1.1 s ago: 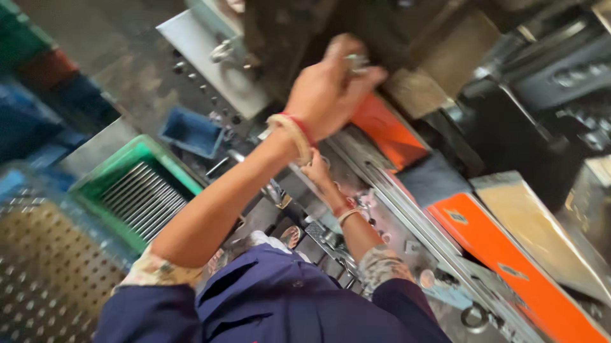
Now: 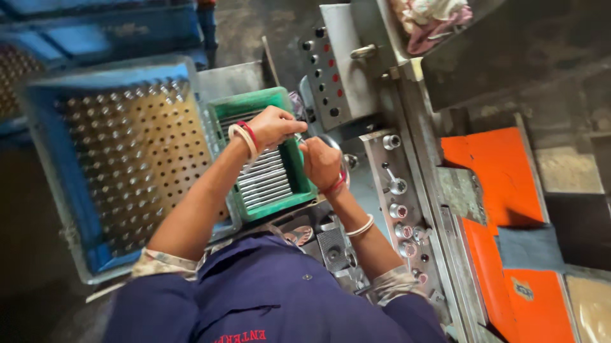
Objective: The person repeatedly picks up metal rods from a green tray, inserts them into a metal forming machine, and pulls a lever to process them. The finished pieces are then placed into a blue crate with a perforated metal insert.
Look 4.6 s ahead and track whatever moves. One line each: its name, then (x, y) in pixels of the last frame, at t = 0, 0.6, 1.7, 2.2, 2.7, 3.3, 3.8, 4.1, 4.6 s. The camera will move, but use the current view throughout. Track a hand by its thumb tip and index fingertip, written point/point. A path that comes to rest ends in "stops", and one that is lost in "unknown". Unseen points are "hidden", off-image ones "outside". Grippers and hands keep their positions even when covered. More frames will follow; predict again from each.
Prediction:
finished steel rod: (294, 134) (179, 92) (179, 92) (179, 92) (179, 92) (179, 92) (179, 92) hidden hidden
plain steel rod: hidden (262, 166) (238, 152) (274, 163) (272, 159) (272, 177) (267, 169) (265, 165) (261, 160)
small metal clamp collar: (298, 137) (172, 120) hidden (268, 134) (272, 158) (277, 183) (277, 181) (301, 154) (271, 135)
left hand: (303, 122)/(293, 134) (190, 113)/(188, 123) (212, 135)/(210, 138) (260, 136)/(264, 142) (292, 157)/(284, 153) (292, 171)/(283, 186) (305, 178)/(290, 195) (295, 140)/(291, 149) (274, 123)/(275, 124)
right hand: (306, 141)/(307, 148) (275, 166)/(273, 164) (261, 154)/(261, 148) (284, 179)/(293, 181) (297, 199)/(299, 203) (292, 207)/(296, 202) (303, 218)/(310, 239) (336, 209)/(334, 231) (356, 340)/outside

